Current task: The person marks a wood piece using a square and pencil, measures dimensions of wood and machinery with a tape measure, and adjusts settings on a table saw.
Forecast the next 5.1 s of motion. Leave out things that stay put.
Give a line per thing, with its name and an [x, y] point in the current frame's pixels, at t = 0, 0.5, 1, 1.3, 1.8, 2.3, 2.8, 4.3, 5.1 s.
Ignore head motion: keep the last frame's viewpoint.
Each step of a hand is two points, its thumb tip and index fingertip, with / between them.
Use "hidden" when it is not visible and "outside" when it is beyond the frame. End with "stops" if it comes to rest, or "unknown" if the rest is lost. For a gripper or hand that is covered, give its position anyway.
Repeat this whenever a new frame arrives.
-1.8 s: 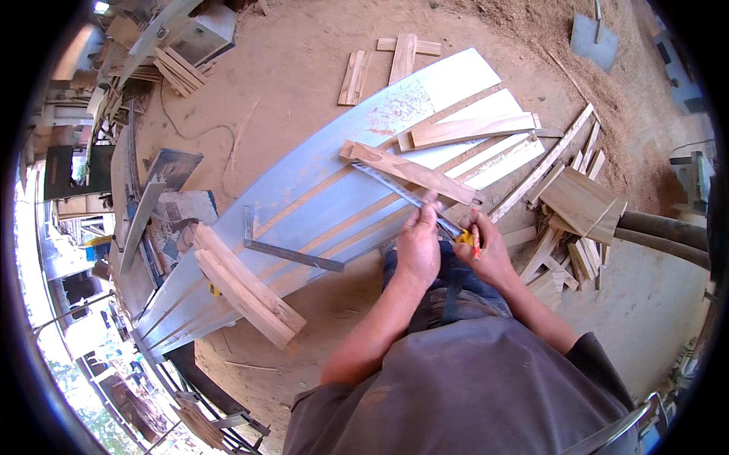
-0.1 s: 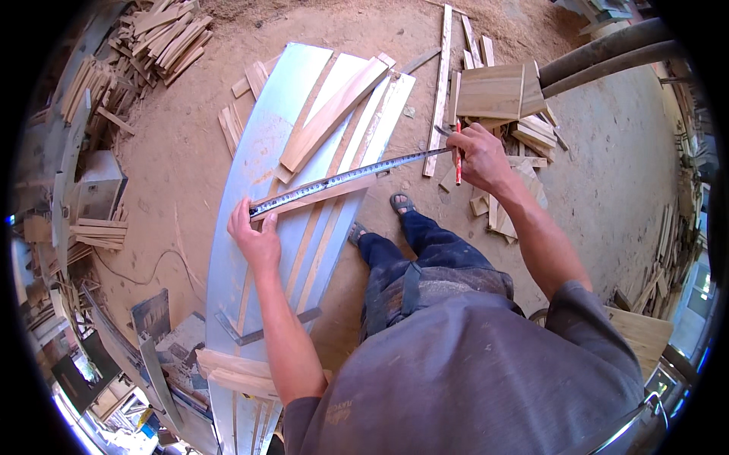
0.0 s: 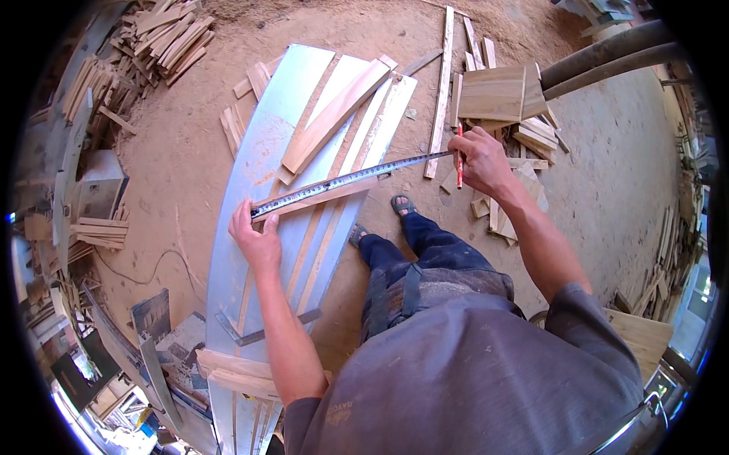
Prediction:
yellow tape measure: [364, 173] [361, 174] [359, 174] [360, 174] [362, 173] [362, 172] [362, 172] [411, 142] [385, 253]
red carpenter pencil: [459, 157] [460, 157] [459, 156] [459, 156] [459, 152] [459, 149] [457, 149] hidden [426, 247]
left hand: [272, 219]/[250, 201] [273, 220]/[250, 202] [273, 219]/[249, 201] [273, 219]/[248, 201] [277, 221]/[252, 206] [278, 221]/[253, 206] [277, 222]/[251, 207] [403, 305]/[386, 293] [379, 374]/[364, 364]
right hand: [459, 155]/[455, 150] [459, 155]/[455, 150] [459, 155]/[455, 150] [459, 155]/[455, 149] [460, 148]/[456, 144] [460, 146]/[454, 142] [458, 148]/[454, 142] [462, 136]/[459, 138] [421, 243]/[418, 242]

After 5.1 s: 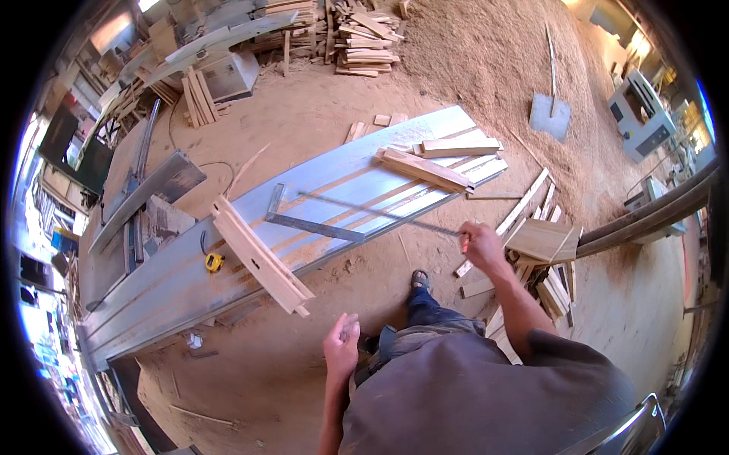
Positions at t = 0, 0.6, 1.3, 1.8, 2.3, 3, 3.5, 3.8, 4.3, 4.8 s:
yellow tape measure: [439, 229] [479, 194] [460, 181] [459, 180] [468, 183] [321, 304] [173, 390] [79, 342] [127, 344] [128, 300]
red carpenter pencil: [466, 241] [514, 213] [513, 211] [513, 210] [517, 210] [351, 291] [236, 381] [210, 353] [180, 312] [161, 280]
left hand: [356, 325]/[346, 312] [385, 179]/[367, 170] [384, 172]/[367, 156] [384, 172]/[365, 153] [391, 173]/[364, 157] [301, 287]/[316, 280] [153, 393]/[153, 382] [67, 361]/[66, 347] [117, 339]/[121, 337] [134, 320]/[139, 325]
right hand: [465, 235]/[463, 235] [513, 211]/[513, 211] [510, 211]/[511, 209] [510, 209]/[511, 208] [515, 208]/[515, 206] [333, 292]/[329, 289] [244, 398]/[252, 403] [204, 440]/[215, 445] [164, 306]/[162, 301] [174, 296]/[170, 286]

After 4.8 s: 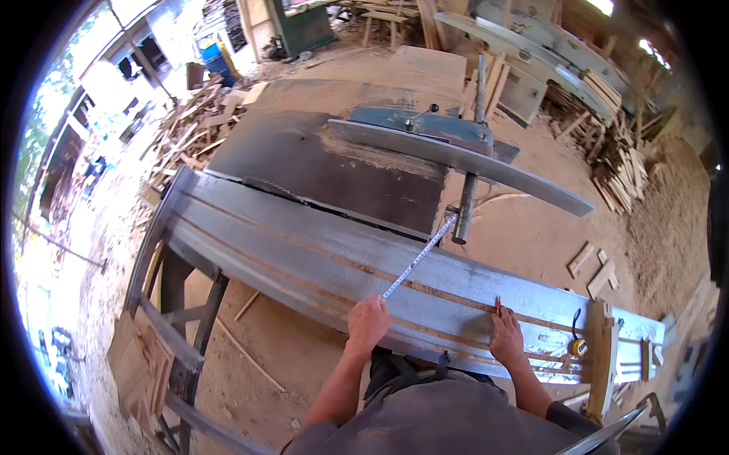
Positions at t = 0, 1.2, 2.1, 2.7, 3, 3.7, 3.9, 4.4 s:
yellow tape measure: [404, 274] hidden [383, 302] stops
long dark-handled metal tool: hidden [428, 132] [483, 145] [500, 185] [483, 170] [483, 165] [491, 157] [498, 166]
metal saw rip fence with blue base: [450, 152] [450, 152] [442, 158] [448, 173] [442, 180] [435, 185] [434, 187] [436, 163]
left hand: [381, 300]/[378, 306] [391, 303]/[384, 306] [403, 126]/[392, 117] [395, 131]/[381, 120] [385, 131]/[371, 124] [387, 129]/[374, 125] [387, 131]/[374, 127] [405, 131]/[389, 120]
right hand: [498, 333]/[495, 316] [488, 193]/[483, 188] [506, 179]/[496, 182] [505, 212]/[508, 215] [486, 188]/[486, 191] [487, 174]/[487, 175] [498, 166]/[498, 166] [508, 172]/[508, 170]

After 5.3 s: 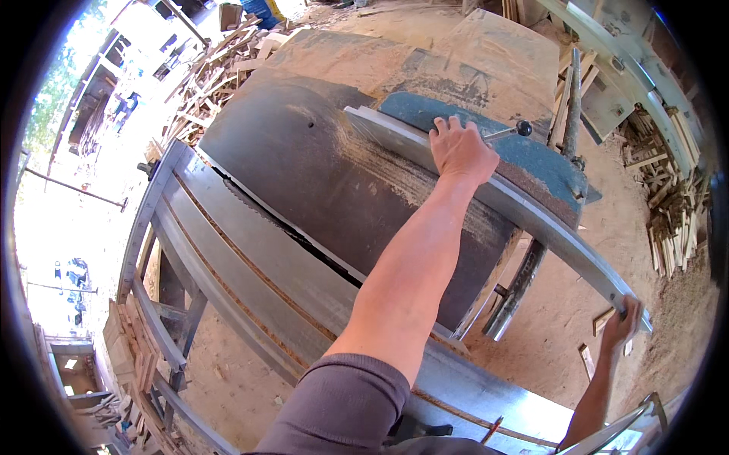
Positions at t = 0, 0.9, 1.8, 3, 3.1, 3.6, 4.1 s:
yellow tape measure: hidden hidden [345, 397] [313, 370] [301, 350] [296, 251] [297, 237]
long dark-handled metal tool: hidden [642, 226] [538, 297] [434, 398] stops
metal saw rip fence with blue base: [507, 184] [510, 171] [515, 159] stops
left hand: [482, 145]/[466, 131] [492, 130]/[481, 121] [382, 401]/[385, 387] [270, 402]/[273, 400] [266, 394]/[269, 394] [260, 315]/[261, 317] [261, 296]/[261, 300]
right hand: [621, 303]/[625, 294] [635, 235]/[637, 234] [542, 305]/[543, 299] [442, 248]/[446, 240] [413, 232]/[414, 231] [366, 165]/[369, 176] [365, 156]/[368, 165]

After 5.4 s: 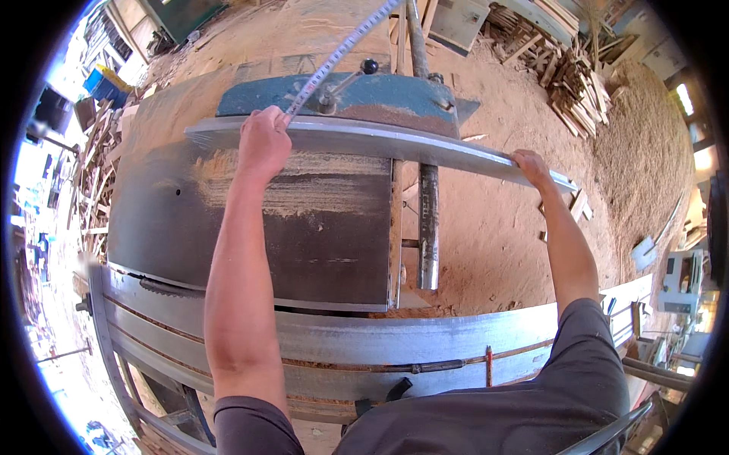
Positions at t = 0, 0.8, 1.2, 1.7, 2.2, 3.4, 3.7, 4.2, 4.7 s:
yellow tape measure: [325, 71] [265, 403] [228, 287] [222, 277] [222, 279] [221, 282] [221, 280] [222, 285] [236, 381]
metal saw rip fence with blue base: [382, 131] [365, 123] [377, 118] [373, 122] [375, 118] [373, 119] [372, 118] [378, 114] [383, 109]
left hand: [279, 116]/[273, 127] [251, 383]/[258, 392] [236, 375]/[243, 384] [225, 359]/[231, 366] stops
right hand: [511, 156]/[510, 159] [514, 143]/[514, 145] [519, 145]/[520, 143] [519, 142]/[519, 145] [520, 144]/[520, 146] [520, 143]/[520, 146] [519, 143]/[519, 146] [521, 142]/[521, 143] [529, 137]/[527, 137]

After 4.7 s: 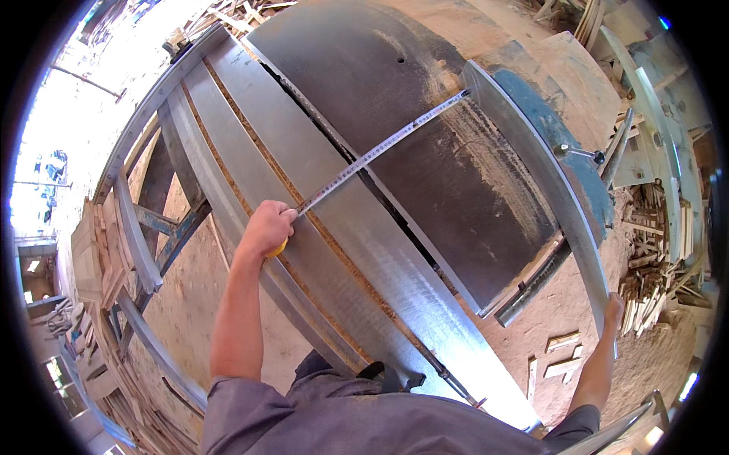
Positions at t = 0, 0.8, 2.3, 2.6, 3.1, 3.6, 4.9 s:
yellow tape measure: [277, 246] [358, 173] [511, 163] [475, 196] [502, 193] [454, 195] [348, 178]
metal saw rip fence with blue base: [552, 176] [549, 178] [565, 202] [540, 174] [550, 177] stops
left hand: [292, 214]/[289, 227] [293, 223]/[287, 237] [535, 139]/[529, 142] [418, 210]/[427, 217] [484, 167]/[491, 173] [448, 147]/[459, 168] [297, 215]/[293, 227]
right hand: [611, 294]/[609, 293] [609, 297]/[605, 296] [599, 298]/[598, 298] [603, 296]/[599, 294] [601, 294]/[598, 293] [594, 298]/[590, 297] [489, 305]/[498, 286]

